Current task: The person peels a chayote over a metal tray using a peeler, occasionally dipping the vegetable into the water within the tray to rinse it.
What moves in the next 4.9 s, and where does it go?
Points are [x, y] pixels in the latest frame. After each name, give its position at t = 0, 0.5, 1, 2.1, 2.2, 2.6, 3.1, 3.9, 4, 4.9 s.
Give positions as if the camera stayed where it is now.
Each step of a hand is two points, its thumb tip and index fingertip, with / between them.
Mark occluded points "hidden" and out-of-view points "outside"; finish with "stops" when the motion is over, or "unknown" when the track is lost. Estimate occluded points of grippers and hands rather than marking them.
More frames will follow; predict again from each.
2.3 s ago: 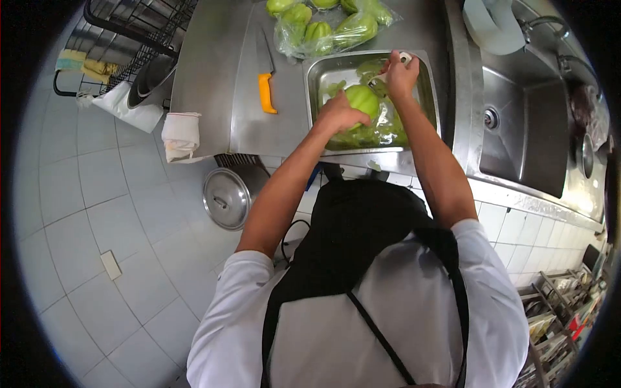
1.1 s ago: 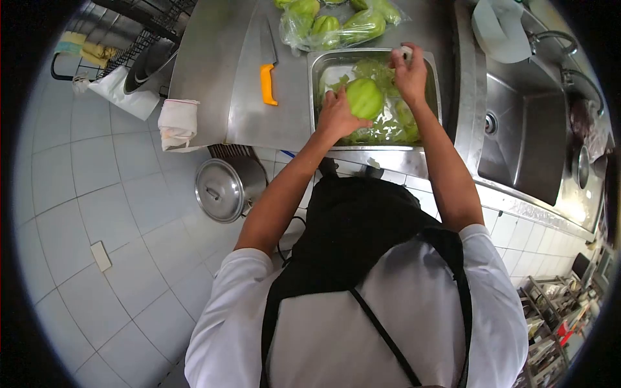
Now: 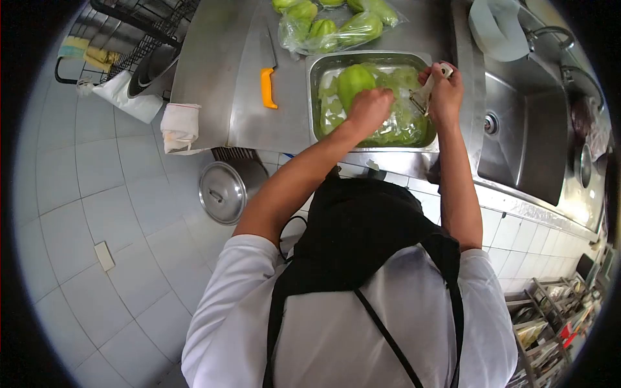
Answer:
large green chayote: [355, 87] [355, 87] hidden [360, 99] [364, 103] [368, 119] [376, 114] [371, 108] [369, 112] [368, 117]
white Y-shaped peeler: [429, 87] [434, 89] [430, 91] [423, 102] [412, 98] [393, 99] [410, 92] [403, 90] [394, 94] [385, 100]
left hand: [388, 106]/[387, 103] [405, 114]/[396, 84] [341, 63]/[368, 63] [357, 87]/[360, 83] [356, 86]/[364, 90] [363, 100]/[358, 95] [373, 132]/[365, 95] [366, 83]/[378, 94] [364, 87]/[378, 96] [355, 94]/[371, 98]
right hand: [435, 64]/[438, 63] [442, 66]/[444, 66] [438, 68]/[441, 66] [434, 77]/[431, 78] [423, 72]/[417, 74] [404, 75]/[396, 77] [421, 71]/[417, 73] [416, 70]/[409, 69] [409, 72]/[401, 73] [395, 78]/[388, 79]

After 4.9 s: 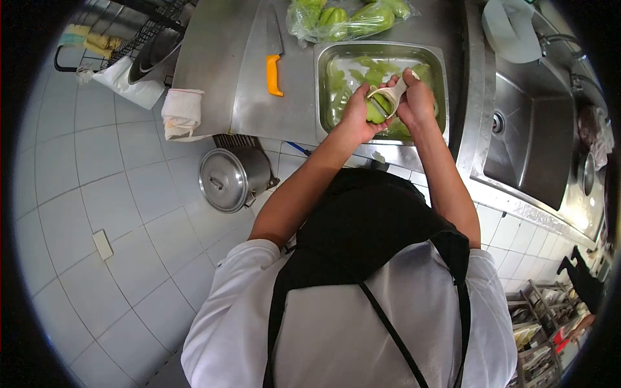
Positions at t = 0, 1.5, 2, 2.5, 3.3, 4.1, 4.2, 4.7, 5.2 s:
white Y-shaped peeler: [395, 92] [387, 91] [385, 91] [385, 81] [387, 89] [383, 92] [387, 85] [389, 70] [399, 68]
left hand: [364, 84]/[381, 89] [356, 89]/[375, 90] [357, 88]/[376, 91] [354, 89]/[373, 93] [353, 89]/[373, 94] [353, 92]/[374, 97] [352, 93]/[372, 99] [351, 89]/[372, 94] [347, 88]/[370, 95]
right hand: [406, 70]/[399, 71] [394, 61]/[391, 66] [390, 64]/[385, 69] [392, 58]/[388, 63] [392, 61]/[389, 66] [389, 62]/[390, 67] [394, 57]/[395, 61] [395, 45]/[399, 50] [406, 42]/[412, 46]

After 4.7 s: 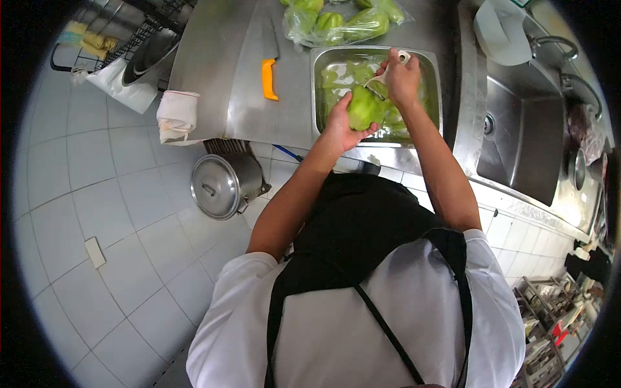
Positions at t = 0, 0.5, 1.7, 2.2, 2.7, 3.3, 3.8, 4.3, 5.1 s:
large green chayote: [366, 108] [365, 108] [364, 112] [365, 110] [361, 113] [358, 118] [367, 102] [368, 97] [371, 107]
white Y-shaped peeler: [385, 75] [395, 73] [398, 75] [405, 58] [380, 91] [370, 95] [378, 86] [382, 80] [406, 59]
left hand: [347, 93]/[367, 98] [344, 92]/[366, 99] [345, 97]/[365, 103] [346, 93]/[365, 99] [367, 121]/[365, 100] [363, 120]/[364, 110] [380, 116]/[365, 96] [373, 116]/[355, 92] [372, 129]/[354, 94]
right hand: [391, 49]/[394, 54] [402, 47]/[407, 51] [400, 53]/[408, 53] [402, 41]/[403, 38] [388, 59]/[385, 63] [371, 64]/[375, 66] [381, 58]/[382, 62] [384, 57]/[383, 64] [402, 39]/[406, 36]

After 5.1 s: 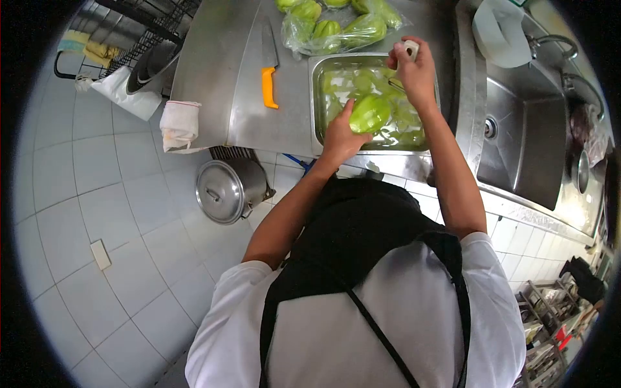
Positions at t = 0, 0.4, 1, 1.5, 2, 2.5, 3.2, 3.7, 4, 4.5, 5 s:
white Y-shaped peeler: [402, 66] [389, 92] [387, 87] [393, 83] [390, 87] [386, 90] [395, 79] [402, 86] [392, 89] [401, 87] [391, 95]
right hand: [397, 45]/[401, 42] [400, 65]/[398, 69] [395, 60]/[395, 63] [404, 56]/[404, 60] [400, 65]/[399, 69] [389, 63]/[390, 67] [405, 49]/[406, 53] [411, 65]/[413, 68] [403, 59]/[403, 63] [410, 63]/[412, 64] [401, 65]/[400, 69]

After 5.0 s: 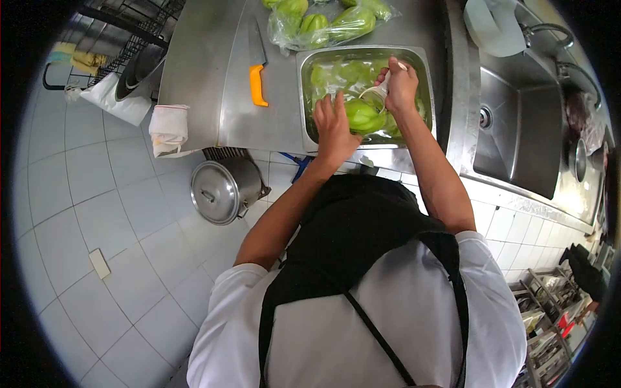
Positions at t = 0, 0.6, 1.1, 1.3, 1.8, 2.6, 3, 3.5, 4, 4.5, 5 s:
large green chayote: [362, 115] [364, 116] [361, 116] [354, 113] [353, 116] [357, 118] [328, 109] [328, 109] [328, 109] [357, 122] [364, 99]
white Y-shaped peeler: [382, 87] [386, 88] [378, 87] [380, 90] [396, 87] [405, 94] [404, 97] [407, 96] [406, 96] [407, 99] [398, 88]
left hand: [358, 133]/[341, 93] [376, 135]/[351, 100] [372, 132]/[346, 93] [373, 128]/[333, 89] [353, 125]/[348, 111] [360, 126]/[357, 100] [373, 372]/[380, 362] outside [406, 374]/outside [342, 133]/[368, 110] [367, 115]/[359, 79]
right hand: [391, 57]/[391, 60] [397, 59]/[400, 62] [386, 54]/[388, 57] [390, 59]/[392, 63] [407, 58]/[408, 60] [419, 66]/[420, 69] [417, 65]/[417, 69] [421, 67]/[421, 70] [419, 66]/[420, 69] [423, 69]/[422, 73] [418, 63]/[418, 68]

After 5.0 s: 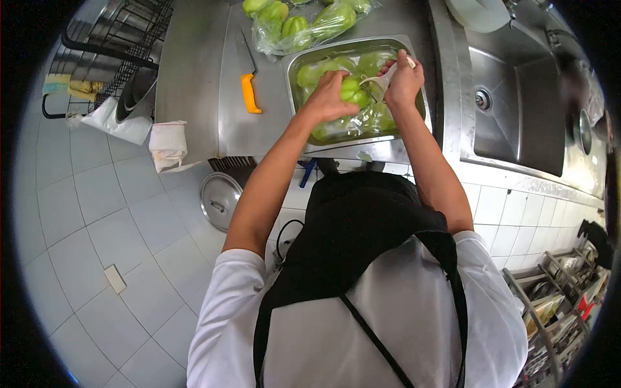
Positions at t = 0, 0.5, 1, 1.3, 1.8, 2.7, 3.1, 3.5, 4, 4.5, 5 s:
white Y-shaped peeler: [384, 79] [370, 79] [387, 63] [389, 61] [386, 63] [379, 68] [367, 69] [373, 74] [368, 78] [381, 54] [367, 76]
left hand: [357, 109]/[345, 75] [361, 118]/[345, 83] [361, 113]/[345, 80] [361, 115]/[343, 84] [364, 111]/[342, 78] [355, 97]/[320, 76] [349, 115]/[319, 80] [358, 115]/[332, 87] [362, 119]/[342, 97] [362, 119]/[330, 89] [362, 122]/[336, 82]
right hand: [401, 50]/[402, 55] [380, 44]/[386, 50] [388, 36]/[394, 40] [394, 34]/[400, 37] [394, 34]/[400, 38] [395, 43]/[399, 48] [382, 40]/[388, 46] [388, 43]/[392, 48] [376, 43]/[382, 47] [387, 32]/[391, 33] [373, 52]/[370, 56]

